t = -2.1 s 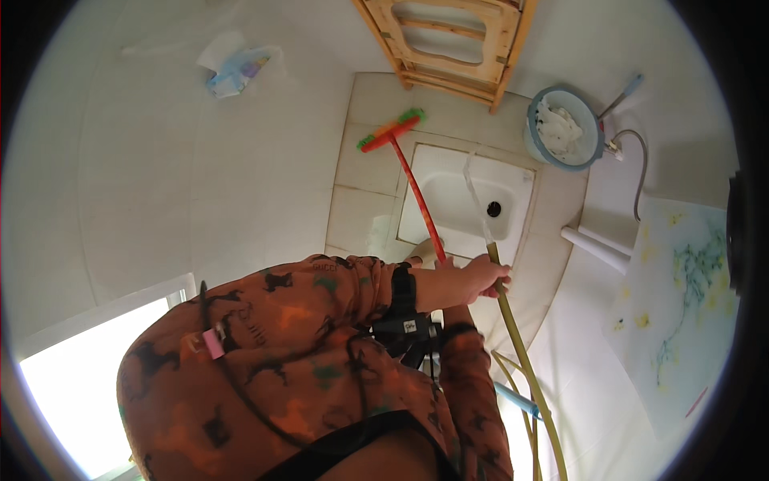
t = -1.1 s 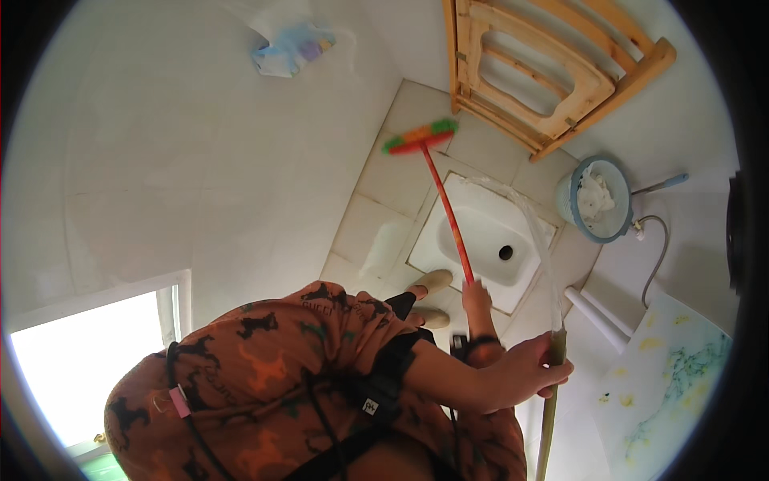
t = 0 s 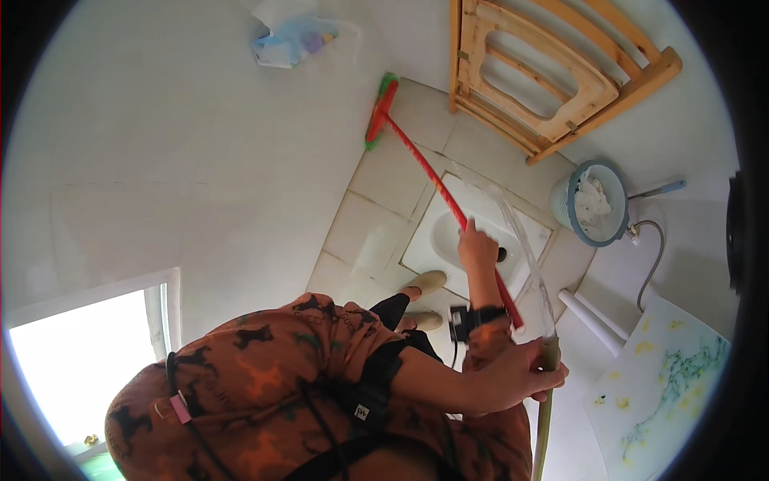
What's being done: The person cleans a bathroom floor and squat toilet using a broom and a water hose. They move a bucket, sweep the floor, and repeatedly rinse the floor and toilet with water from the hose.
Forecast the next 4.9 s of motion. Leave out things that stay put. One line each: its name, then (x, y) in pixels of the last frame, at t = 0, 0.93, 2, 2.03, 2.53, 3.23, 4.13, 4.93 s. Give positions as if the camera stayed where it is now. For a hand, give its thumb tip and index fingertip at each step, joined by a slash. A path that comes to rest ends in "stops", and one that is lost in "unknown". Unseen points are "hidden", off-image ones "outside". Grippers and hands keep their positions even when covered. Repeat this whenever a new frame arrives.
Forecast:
red broom with green and orange bristles: (433, 176) (425, 200) (403, 329) (397, 332) (413, 348) (469, 339) (453, 336) (466, 374)
yellow-green water hose: (542, 433) (496, 476) outside outside outside outside outside outside
left hand: (564, 375)/(558, 371) (511, 409)/(509, 403) (392, 418)/(395, 414) (391, 413)/(394, 409) (400, 418)/(397, 420) (435, 408)/(429, 407) (418, 411)/(413, 409) (430, 410)/(424, 413)
right hand: (465, 229)/(475, 226) (455, 257)/(462, 256) (424, 417)/(437, 420) (420, 420)/(433, 424) (428, 440)/(439, 440) (455, 407)/(456, 412) (433, 407)/(432, 413) (437, 402)/(422, 403)

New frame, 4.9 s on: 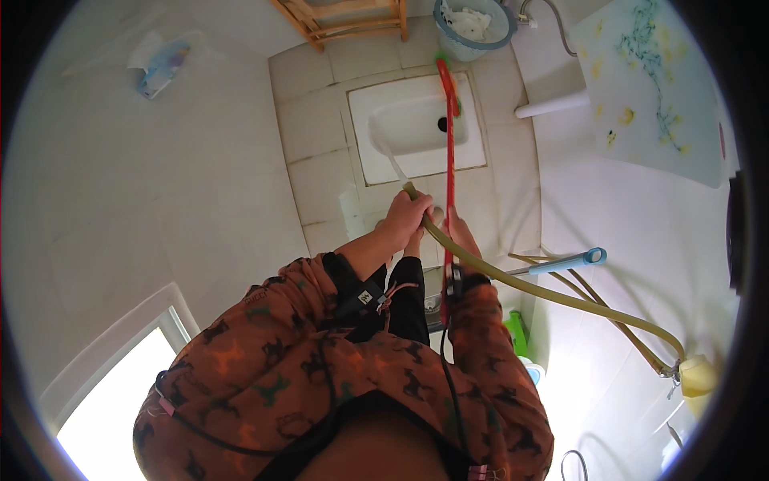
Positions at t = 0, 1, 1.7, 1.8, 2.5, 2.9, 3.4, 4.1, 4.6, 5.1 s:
red broom with green and orange bristles: (451, 168) (479, 188) (461, 250) (460, 247) (428, 205) (432, 235) (514, 229) (517, 165) (546, 159) (504, 147)
yellow-green water hose: (529, 287) (543, 282) (538, 330) (537, 332) (525, 332) (529, 343) (565, 314) (596, 236) (602, 223) (590, 220)
left hand: (430, 199)/(428, 207) (430, 195)/(429, 202) (432, 241)/(429, 249) (433, 244)/(431, 252) (426, 250)/(421, 261) (428, 259)/(422, 269) (491, 185)/(482, 190) (556, 115)/(543, 112) (572, 113)/(557, 104) (547, 110)/(532, 108)
right hand: (449, 213)/(440, 230) (482, 260)/(490, 255) (474, 333)/(480, 328) (469, 330)/(474, 326) (448, 283)/(455, 286) (446, 313)/(451, 316) (489, 274)/(488, 281) (518, 234)/(515, 249) (529, 231)/(522, 242) (486, 200)/(480, 215)

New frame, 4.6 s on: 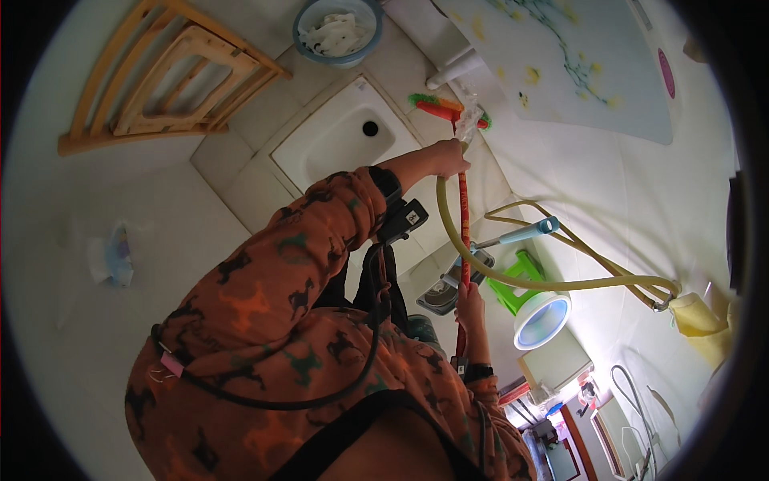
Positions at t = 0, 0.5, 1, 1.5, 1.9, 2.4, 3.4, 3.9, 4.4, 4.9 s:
red broom with green and orange bristles: (464, 198) (422, 197) (446, 227) (463, 240) (487, 248) (429, 212) (342, 164) (386, 113) (403, 99) (415, 75)
yellow-green water hose: (517, 283) (505, 283) (497, 290) (495, 300) (507, 309) (502, 288) (500, 232) (511, 219) (524, 204) (516, 176)
left hand: (468, 169)/(451, 159) (440, 186)/(426, 184) (424, 206)/(410, 212) (436, 219)/(426, 203) (461, 226)/(455, 200) (425, 203)/(416, 207) (376, 147)/(379, 157) (382, 126)/(386, 138) (409, 134)/(411, 141) (420, 111)/(419, 123)
right hand: (462, 285)/(462, 290) (423, 262)/(424, 272) (421, 270)/(424, 271) (427, 274)/(432, 276) (453, 282)/(453, 285) (422, 298)/(425, 296) (400, 264)/(405, 258) (414, 209)/(420, 204) (446, 162)/(437, 166) (449, 135)/(437, 134)

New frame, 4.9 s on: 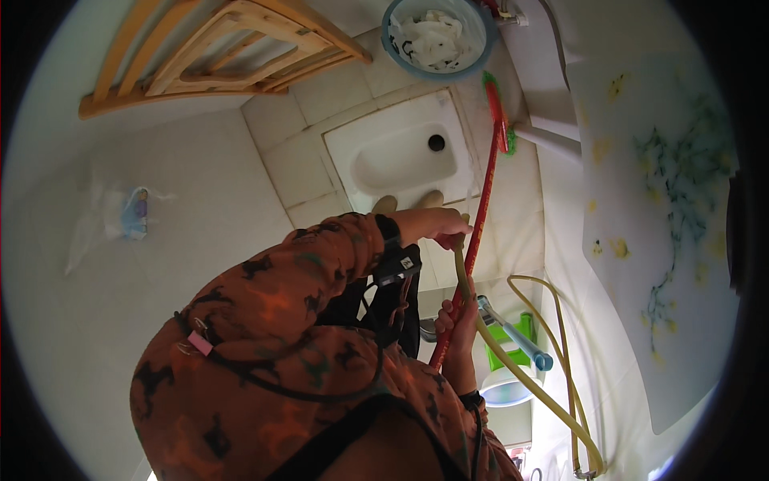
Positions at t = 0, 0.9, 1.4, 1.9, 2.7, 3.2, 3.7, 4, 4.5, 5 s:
red broom with green and orange bristles: (485, 198) (467, 171) (465, 166) (427, 170) (431, 228) (420, 163) (433, 181) (426, 143) (414, 132) (402, 150)
yellow-green water hose: (511, 364) (479, 308) (481, 326) (435, 318) (455, 392) (490, 383) (501, 385) (502, 393) (483, 426) (494, 442)
blue waste bucket with paper: (439, 35) (425, 43) (341, 127) (267, 169) (276, 179) stops
left hand: (471, 231)/(463, 242) (407, 62)/(406, 70) (315, 157)/(317, 155) (271, 193)/(281, 196) (410, 274)/(416, 287) (449, 261)/(453, 273) (454, 248)/(460, 262) (467, 264)/(469, 272) (451, 280)/(456, 292) (459, 289)/(467, 299)
right hand: (477, 298)/(469, 280) (459, 270)/(451, 261) (453, 278)/(447, 268) (423, 277)/(420, 266) (416, 338)/(424, 323) (447, 275)/(457, 261) (458, 288)/(469, 275) (451, 244)/(460, 234) (444, 260)/(455, 244) (431, 264)/(441, 249)

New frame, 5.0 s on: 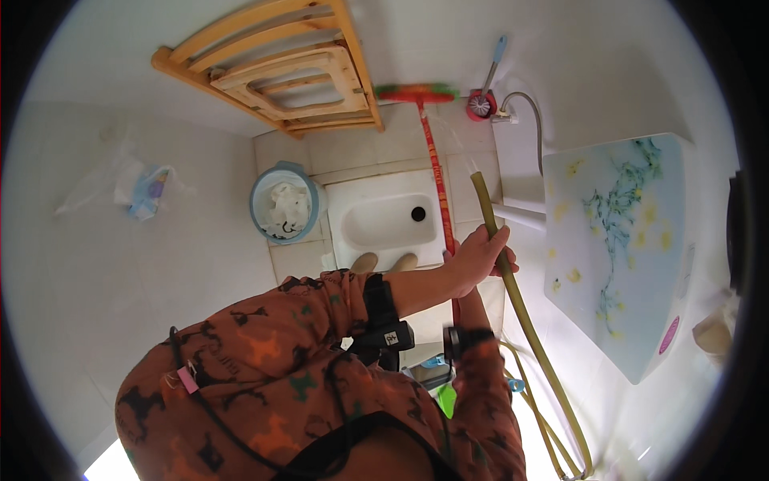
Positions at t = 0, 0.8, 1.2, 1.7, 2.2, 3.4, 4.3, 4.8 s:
red broom with green and orange bristles: (439, 180) (463, 184) (442, 244) (428, 259) (442, 257) (382, 251) (391, 323) (394, 342)
yellow-green water hose: (535, 343) (525, 347) (514, 368) (490, 378) (477, 400) (467, 398) (471, 404) (466, 406)
left hand: (503, 228)/(502, 243) (488, 236)/(487, 250) (467, 254)/(466, 269) (446, 276)/(446, 287) (434, 291)/(430, 302) (420, 303)/(419, 313) (424, 321)/(422, 328) (418, 330)/(415, 337)
right hand: (451, 261)/(455, 254) (465, 254)/(467, 250) (441, 318)/(444, 320) (418, 319)/(416, 329) (424, 302)/(417, 312) (394, 328)/(400, 327) (372, 368)/(368, 374) (365, 369)/(360, 377)

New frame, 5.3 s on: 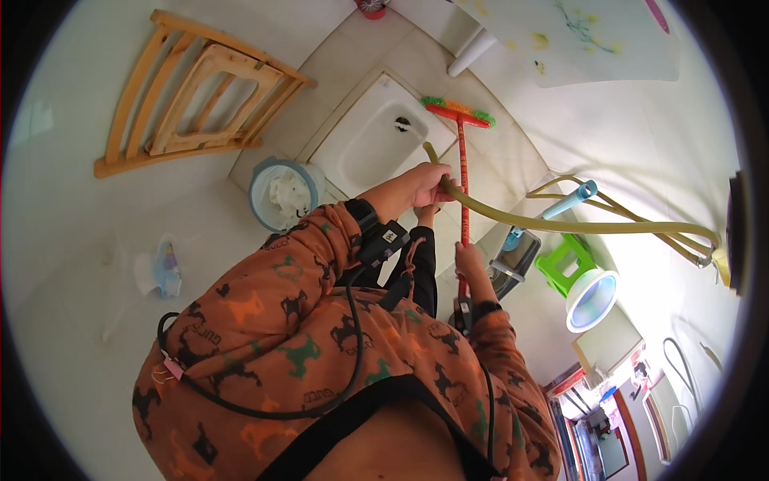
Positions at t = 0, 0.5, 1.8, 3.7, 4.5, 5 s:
red broom with green and orange bristles: (464, 186) (475, 188) (495, 197) (411, 52) (396, 46) (391, 36)
yellow-green water hose: (559, 226) (558, 218) (559, 226) (560, 91) (551, 87) (558, 94)
left hand: (448, 170)/(451, 177) (448, 171)/(450, 177) (465, 161)/(464, 171) (453, 33)/(452, 39) (452, 39)/(451, 45) (452, 46)/(450, 52)
right hand: (448, 251)/(458, 256) (470, 256)/(477, 264) (466, 242)/(472, 242) (476, 123)/(486, 118) (467, 100)/(473, 99) (450, 90)/(455, 87)

